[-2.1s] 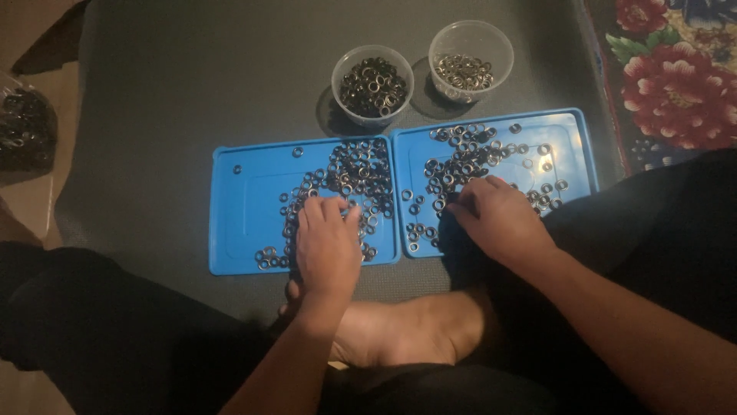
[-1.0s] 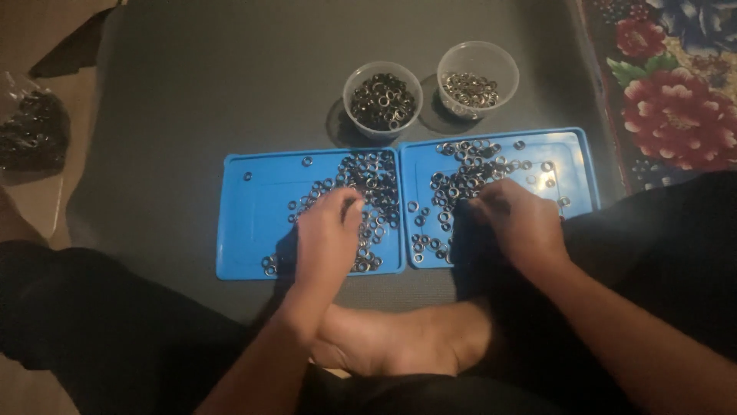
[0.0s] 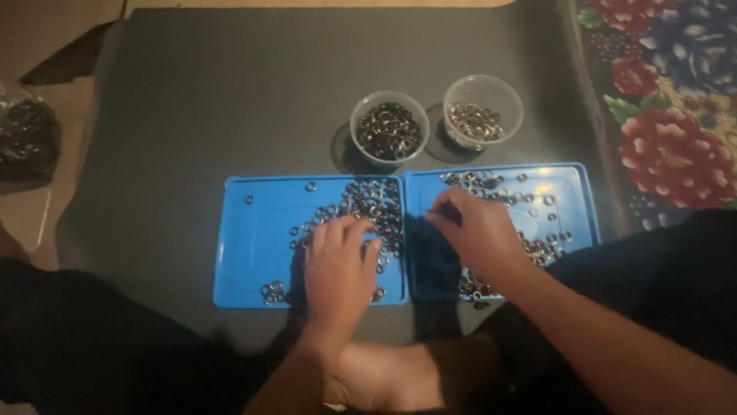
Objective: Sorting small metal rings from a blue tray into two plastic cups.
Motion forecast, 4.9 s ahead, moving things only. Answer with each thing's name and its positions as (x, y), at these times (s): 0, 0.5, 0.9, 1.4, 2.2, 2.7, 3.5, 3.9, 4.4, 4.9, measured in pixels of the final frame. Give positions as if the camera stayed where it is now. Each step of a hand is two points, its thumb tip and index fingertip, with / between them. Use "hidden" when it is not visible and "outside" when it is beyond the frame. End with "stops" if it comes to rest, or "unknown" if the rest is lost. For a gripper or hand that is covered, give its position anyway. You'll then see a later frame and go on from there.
small bunch of dark rings: (433, 213) (386, 142) (381, 124) hidden hidden hidden hidden hidden hidden hidden
left hand: (377, 242)/(372, 228) (363, 253)/(361, 233) (360, 249)/(360, 233) (401, 271)/(387, 248) (408, 302)/(408, 263) (388, 283)/(392, 265) (378, 277)/(383, 266) (412, 299)/(418, 282) (420, 302)/(426, 282) (420, 305)/(426, 285)
right hand: (433, 220)/(436, 211) (388, 149)/(389, 139) (390, 130)/(378, 116) (454, 258)/(448, 245) (460, 297)/(444, 284) (467, 280)/(441, 262) (451, 271)/(461, 264) (459, 269)/(455, 255) (450, 280)/(439, 266) (453, 282)/(448, 273)

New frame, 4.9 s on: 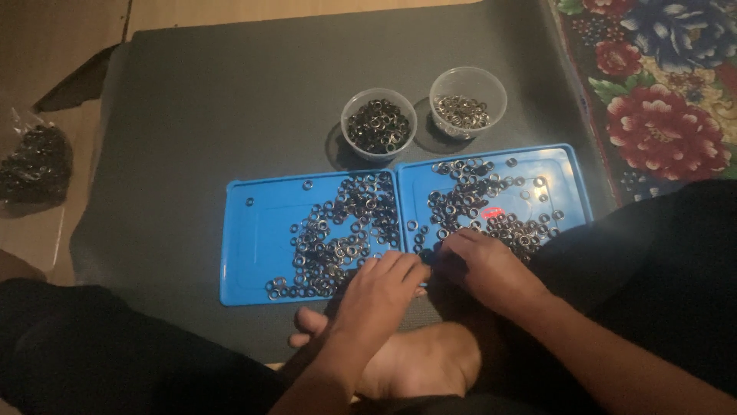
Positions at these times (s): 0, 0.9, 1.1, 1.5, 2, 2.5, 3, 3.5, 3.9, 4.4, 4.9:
left hand: (419, 293)/(424, 273) (421, 285)/(421, 264) (424, 286)/(420, 269) (406, 273)/(413, 255) (388, 266)/(395, 253) (389, 261)/(397, 254) (395, 269)/(396, 260) (395, 269)/(399, 259) (392, 262)/(394, 252) (386, 256)/(391, 250) (400, 265)/(393, 244)
right hand: (449, 269)/(444, 261) (439, 277)/(434, 267) (444, 271)/(442, 263) (450, 267)/(437, 256) (439, 279)/(428, 263) (452, 244)/(446, 233) (442, 269)/(432, 260) (439, 266)/(421, 256) (437, 267)/(428, 264) (444, 253)/(446, 239) (425, 242)/(415, 239)

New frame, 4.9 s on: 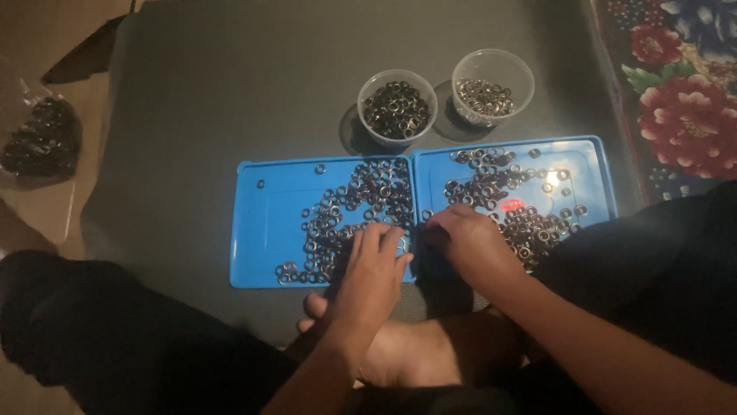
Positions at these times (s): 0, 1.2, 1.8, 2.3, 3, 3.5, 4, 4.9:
pile of dark metal rings: (351, 211) (351, 211) (351, 211) (353, 221) (369, 207) (355, 202) (363, 205) (363, 205)
left hand: (412, 255)/(405, 233) (394, 238)/(384, 240) (380, 237)/(367, 245) (377, 248)/(312, 222) (395, 211)/(335, 180) (416, 222)/(393, 184) (377, 213)/(379, 207) (420, 304)/(411, 282)
right hand: (437, 233)/(428, 229) (475, 249)/(458, 240) (472, 256)/(458, 238) stops

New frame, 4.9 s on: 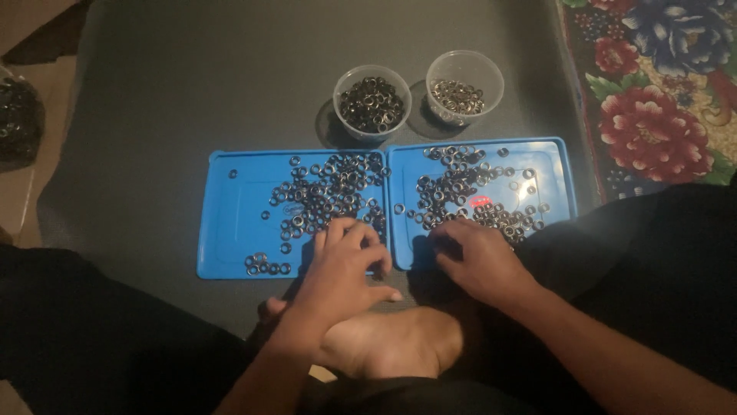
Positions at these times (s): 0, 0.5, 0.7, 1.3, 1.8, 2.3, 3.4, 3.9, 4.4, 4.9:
left hand: (391, 299)/(383, 277) (383, 280)/(375, 275) (384, 270)/(370, 268) (375, 281)/(383, 265) (377, 268)/(380, 262) (365, 242)/(366, 232) (361, 238)/(351, 233) (370, 241)/(360, 233) (348, 229)/(346, 215) (357, 240)/(340, 230)

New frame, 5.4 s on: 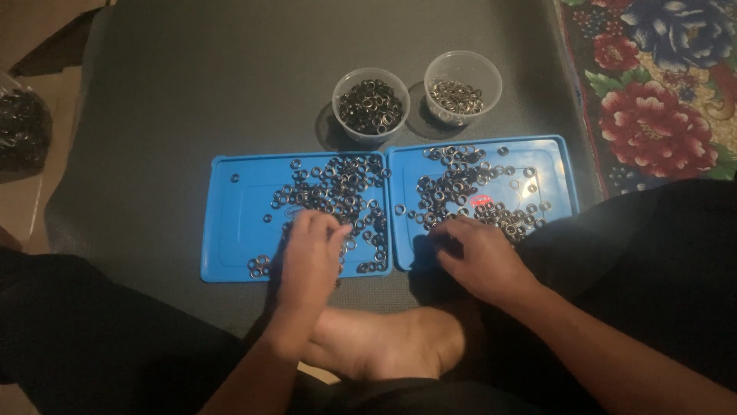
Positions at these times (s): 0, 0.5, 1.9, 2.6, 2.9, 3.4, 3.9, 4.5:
left hand: (346, 227)/(335, 233) (325, 233)/(338, 230) (350, 231)/(334, 225) (329, 226)/(321, 221) (335, 228)/(334, 229) (339, 220)/(330, 228) (331, 223)/(337, 221) (356, 232)/(345, 223)
right hand: (443, 253)/(434, 234) (442, 252)/(434, 235) (446, 245)/(435, 234) (447, 247)/(436, 236) (445, 247)/(434, 236) (450, 248)/(437, 232) (458, 229)/(455, 216) (458, 228)/(453, 216)

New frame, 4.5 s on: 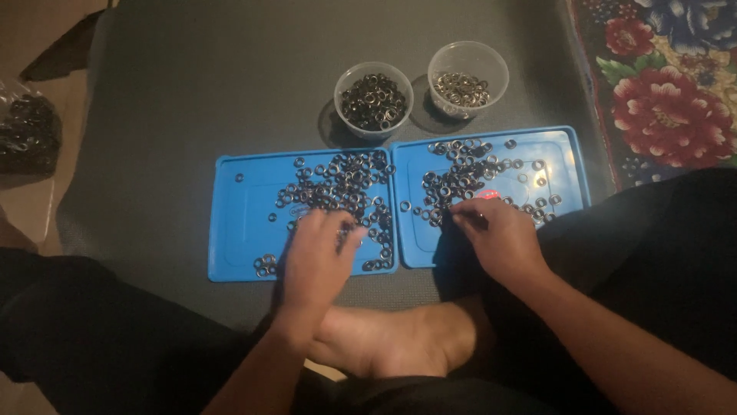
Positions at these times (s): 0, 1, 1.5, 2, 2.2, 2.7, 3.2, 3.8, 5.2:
left hand: (359, 229)/(348, 221) (347, 220)/(339, 230) (340, 228)/(343, 228) (356, 236)/(348, 234) (352, 234)/(336, 229) (347, 224)/(333, 229) (350, 231)/(337, 229) (329, 223)/(324, 225) (353, 232)/(351, 229)
right hand: (463, 223)/(458, 211) (470, 208)/(471, 205) (462, 226)/(459, 216) (461, 219)/(456, 211) (465, 214)/(465, 208) (461, 220)/(469, 213) (465, 216)/(469, 202) (476, 212)/(475, 203) (471, 217)/(475, 209)

